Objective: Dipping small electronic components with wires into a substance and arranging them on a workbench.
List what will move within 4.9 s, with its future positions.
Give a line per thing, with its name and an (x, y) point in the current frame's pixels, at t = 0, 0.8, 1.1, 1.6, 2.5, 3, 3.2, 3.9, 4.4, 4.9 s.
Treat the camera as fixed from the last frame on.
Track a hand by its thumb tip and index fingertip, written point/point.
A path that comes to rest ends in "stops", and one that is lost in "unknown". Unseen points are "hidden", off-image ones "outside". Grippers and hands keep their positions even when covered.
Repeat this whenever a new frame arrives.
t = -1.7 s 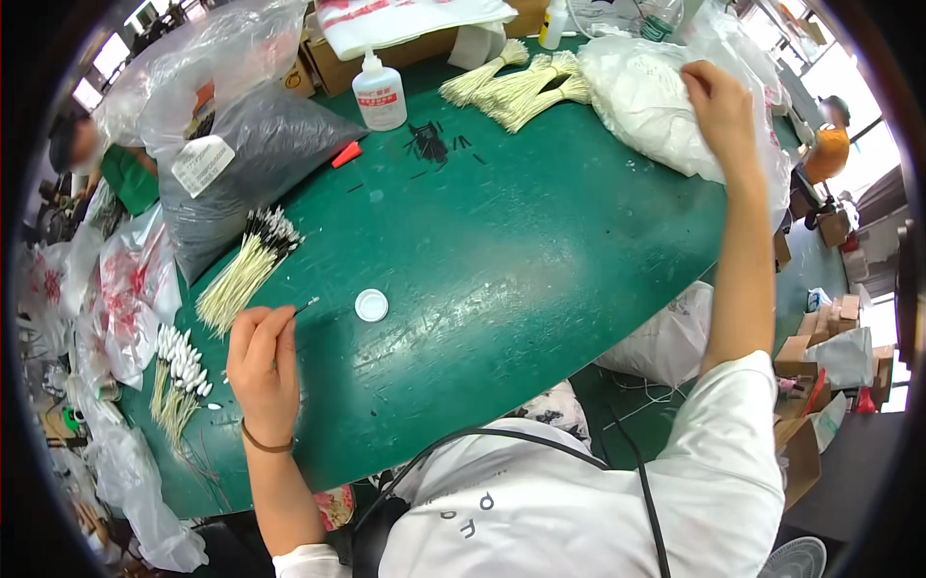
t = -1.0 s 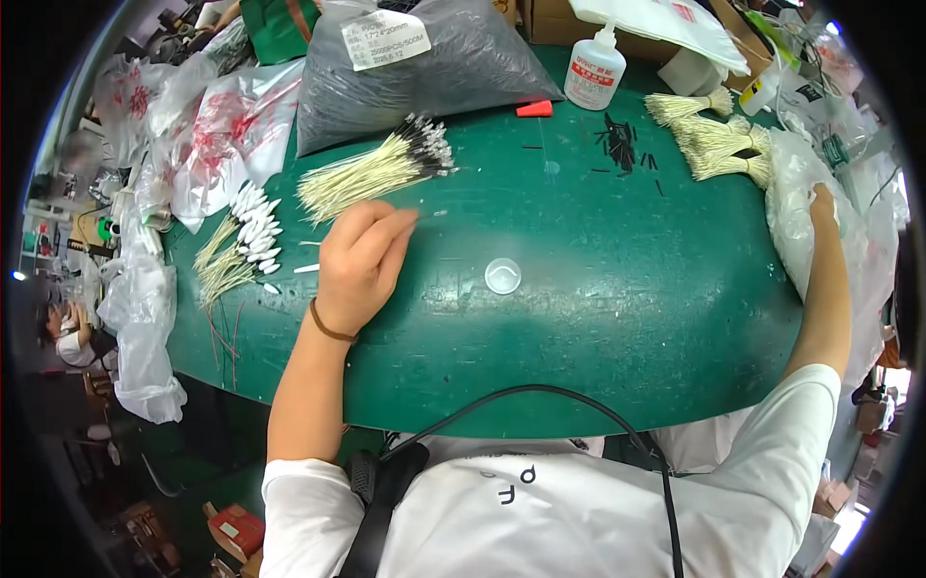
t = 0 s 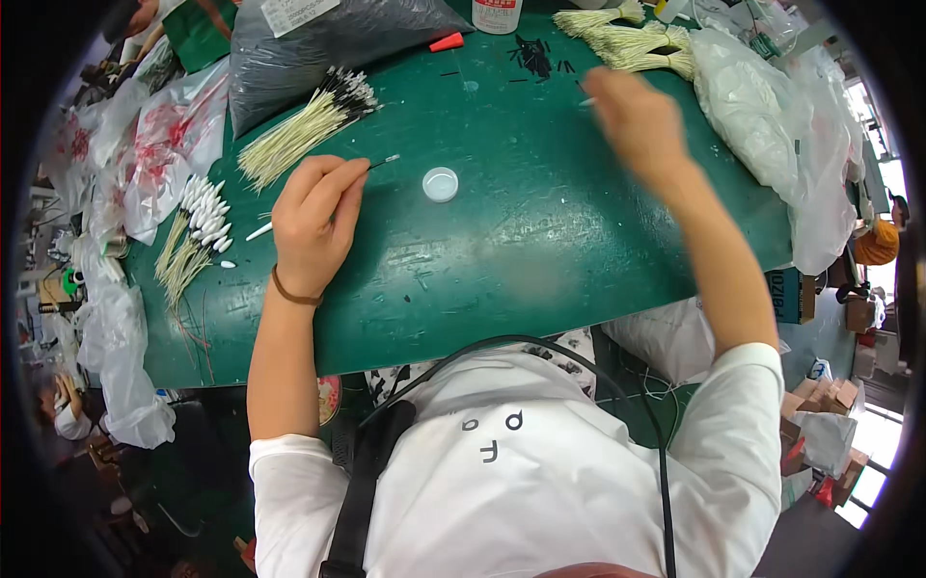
handful of white foam tips: (590, 101) (530, 120) stops
black-sleeved wire stem: (379, 163) (398, 174) (398, 176) (414, 182) (410, 177) (413, 178) (416, 179) (434, 219) (417, 257) (417, 257)
white foam tip: hidden hidden hidden hidden (463, 164) (450, 167) (447, 170) (450, 211) (474, 234) (474, 234)
left hand: (359, 177)/(362, 163) (375, 186)/(384, 171) (373, 187)/(376, 174) (388, 194)/(401, 182) (391, 180)/(399, 174) (397, 180)/(402, 174) (402, 182)/(405, 177) (423, 225)/(422, 223) (404, 213)/(389, 204) (334, 132)/(329, 126)
right hand: (600, 91)/(600, 80) (537, 94)/(530, 86) (561, 116)/(564, 104) (499, 169)/(475, 153) (475, 168)/(470, 155) (462, 172)/(458, 161) (458, 174)/(454, 164) (464, 213)/(461, 204) (589, 140)/(590, 130) (581, 143)/(577, 132)

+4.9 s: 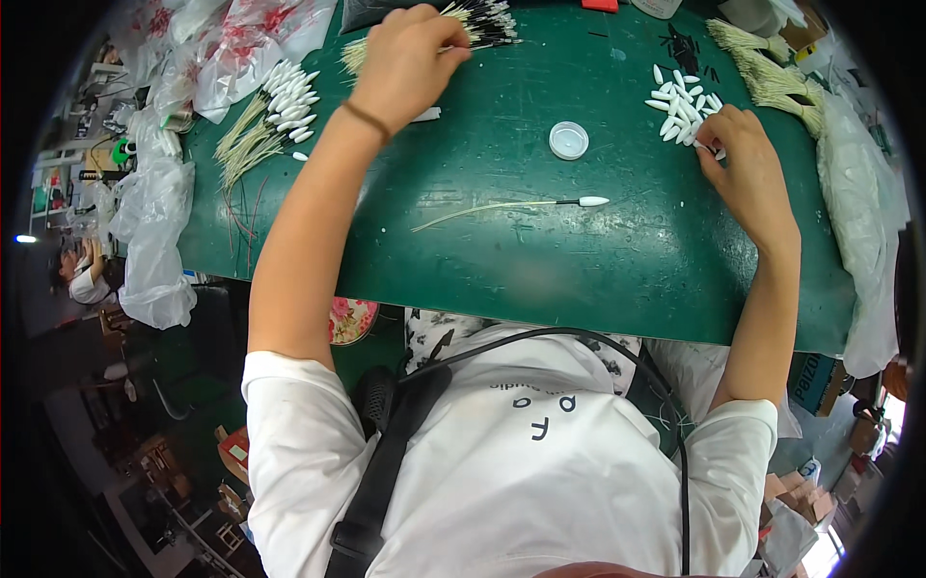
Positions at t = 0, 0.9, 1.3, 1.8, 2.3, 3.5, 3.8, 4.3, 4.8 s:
black-sleeved wire stem: hidden (551, 120) (550, 122) (553, 120) (565, 141) (512, 189) stops
white foam tip: (716, 150) (684, 97) (663, 108) (590, 125) (585, 142) (584, 183) stops
black-sleeved wire stem: hidden hidden hidden hidden hidden hidden (552, 71) (515, 120) (552, 118)
white foam tip: hidden hidden hidden hidden hidden (688, 119) (674, 109) (649, 110) (590, 125)
left hand: (459, 50)/(456, 43) (525, 122)/(540, 116) (525, 125)/(538, 118) (535, 122)/(534, 118) (546, 144)/(553, 138) (471, 31)/(469, 19) (524, 75)/(538, 65) (524, 131)/(545, 117) (531, 120)/(532, 113)
right hand: (708, 151)/(709, 139) (683, 106)/(684, 90) (658, 116)/(660, 99) (598, 136)/(598, 124) (593, 153)/(591, 140) (692, 128)/(693, 114) (679, 116)/(679, 101) (652, 124)/(652, 105) (599, 136)/(596, 121)

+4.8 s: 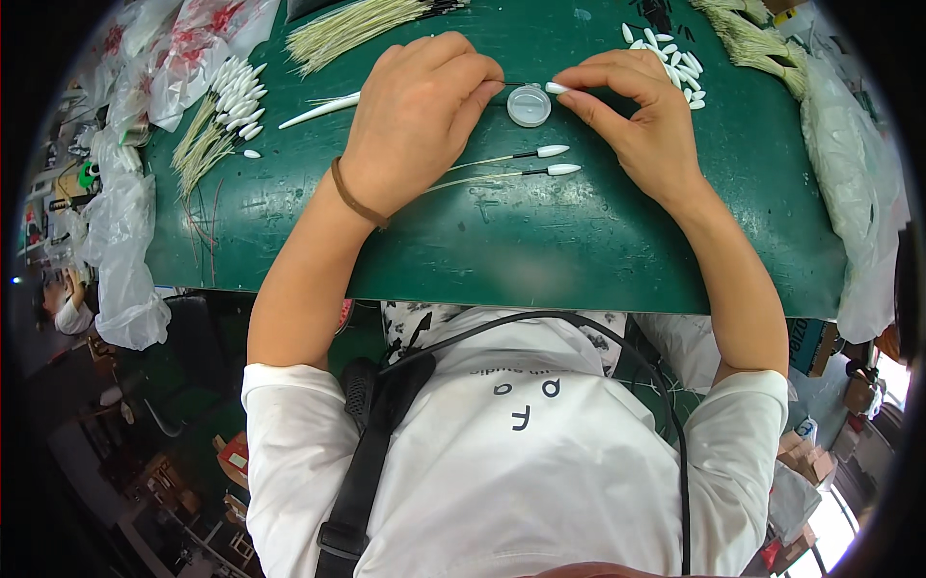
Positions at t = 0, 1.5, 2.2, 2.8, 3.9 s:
black-sleeved wire stem: (514, 84) (490, 140) stops
white foam tip: (556, 88) (542, 134) stops
black-sleeved wire stem: hidden hidden (489, 16) (476, 89) (535, 103)
white foam tip: hidden (676, 87) (659, 66) (630, 70) (555, 104)
left hand: (489, 87)/(490, 79) outside (456, 22)/(470, 8) (481, 99)/(491, 91) (510, 114)/(513, 109)
right hand: (567, 100)/(563, 83) (671, 91)/(673, 74) (647, 71)/(654, 60) (624, 79)/(628, 67) (565, 118)/(564, 103)

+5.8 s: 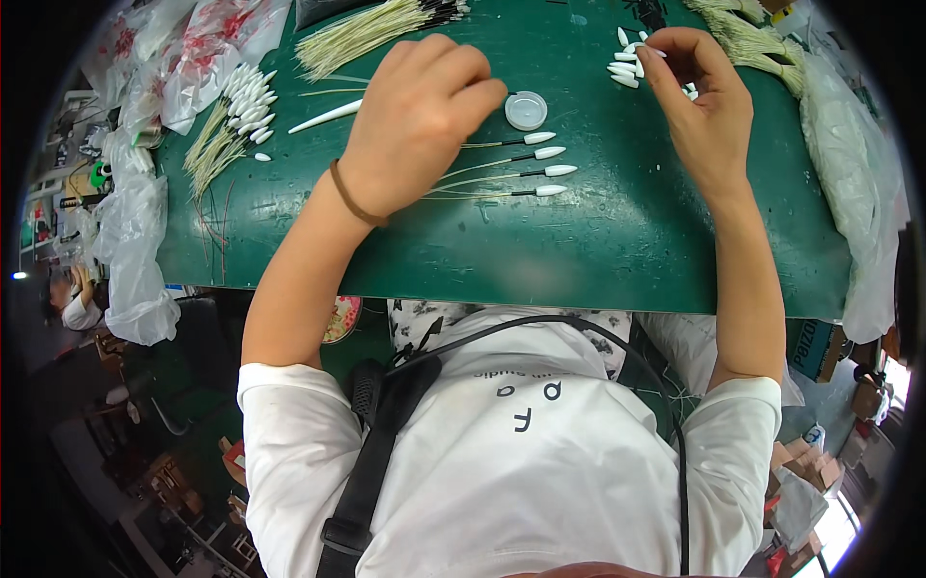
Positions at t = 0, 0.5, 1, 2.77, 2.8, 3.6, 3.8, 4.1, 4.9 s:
black-sleeved wire stem: (506, 92) (503, 87) (515, 94) (504, 165) stops
white foam tip: (650, 52) (610, 66) (550, 93) (542, 161) stops
black-sleeved wire stem: hidden hidden hidden hidden hidden (467, 92) (508, 93) (499, 88) (521, 113)
white foam tip: hidden hidden hidden (635, 57) (635, 56) (637, 51) (641, 53) (565, 85) (546, 113)
left hand: (473, 102)/(497, 90) (476, 97)/(488, 86) (492, 101)/(495, 92) (439, 14)/(437, 7) (440, 14)/(437, 7) (484, 114)/(492, 106) (477, 103)/(488, 92) (481, 94)/(480, 87) (503, 118)/(501, 117)
right hand: (644, 56)/(648, 42) (608, 77)/(608, 57) (559, 102)/(557, 93) (639, 69)/(635, 47) (639, 68)/(635, 47) (634, 61)/(637, 44) (632, 64)/(633, 46) (572, 95)/(572, 82) (558, 125)/(555, 112)

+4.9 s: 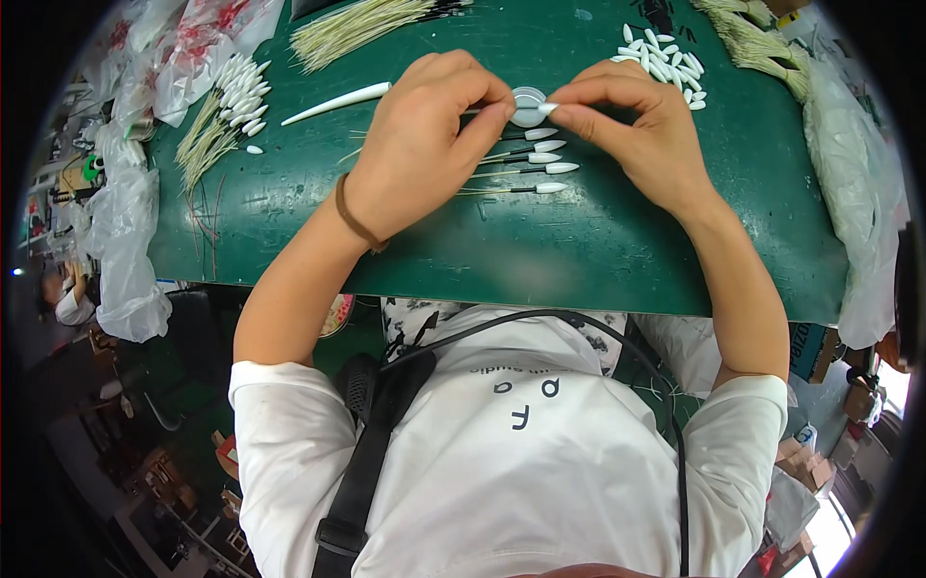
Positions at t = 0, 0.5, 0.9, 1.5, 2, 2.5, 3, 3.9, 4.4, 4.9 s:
black-sleeved wire stem: (521, 108) (504, 180) stops
white foam tip: (547, 108) (543, 178) stops
black-sleeved wire stem: hidden hidden hidden (497, 99) (498, 90) (504, 86) (506, 83) (477, 65) (428, 61) (428, 61)
white foam tip: hidden hidden hidden (619, 49) (591, 48) (591, 54) (543, 85) (519, 64) (489, 45) (489, 45)
left hand: (502, 113)/(500, 112) (470, 118)/(466, 109) (412, 14)/(411, 9) (472, 96)/(492, 71) (474, 93)/(480, 87) (477, 99)/(488, 89) (488, 88)/(481, 85) (460, 67)/(459, 60) (440, 37)/(433, 29) (424, 1)/outside
right hand: (559, 122)/(556, 108) (695, 100)/(689, 84) (678, 92)/(668, 75) (634, 60)/(616, 35) (601, 57)/(592, 43) (594, 65)/(587, 47) (552, 89)/(546, 78) (558, 80)/(554, 66) (599, 44)/(589, 41) (634, 62)/(637, 56)

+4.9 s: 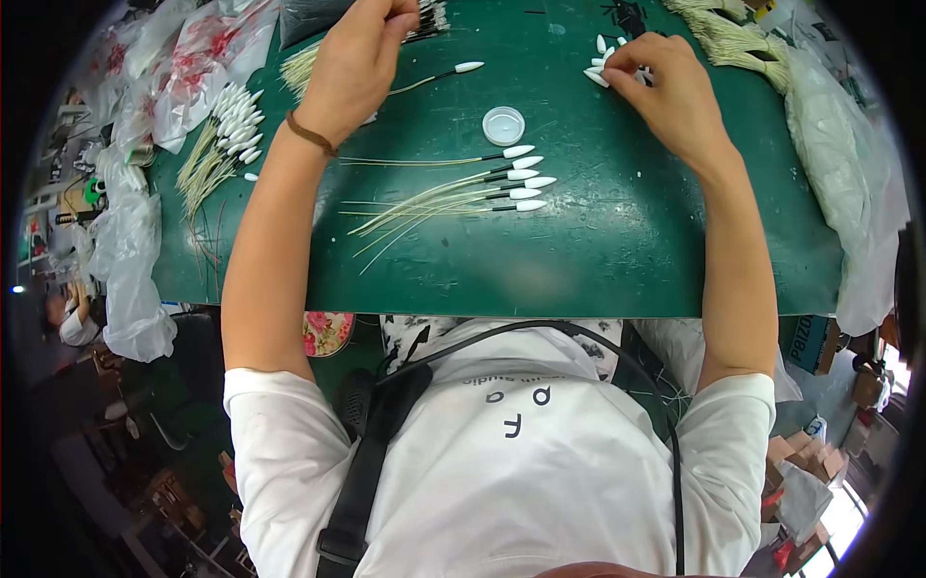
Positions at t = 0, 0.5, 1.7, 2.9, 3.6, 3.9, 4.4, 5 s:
black-sleeved wire stem: hidden (452, 103) (502, 98) (437, 112) stops
white foam tip: hidden (595, 63) (520, 97) (514, 104) stops
black-sleeved wire stem: hidden hidden hidden hidden hidden hidden (449, 102) (482, 99)
white foam tip: hidden hidden hidden hidden (632, 83) (642, 38) (602, 57) (527, 96)
left hand: (408, 27)/(410, 19) (468, 130)/(475, 118) (483, 106)/(481, 100) (390, 29)/(384, 25) (399, 29)/(401, 16) (408, 12)/(413, 2) (465, 128)/(471, 119) (461, 103)/(457, 99)
right hand: (612, 73)/(615, 66) (590, 67)/(585, 46) (525, 104)/(522, 93) (657, 96)/(665, 85) (640, 83)/(647, 73) (643, 48)/(637, 36) (602, 67)/(596, 48) (533, 106)/(532, 95)

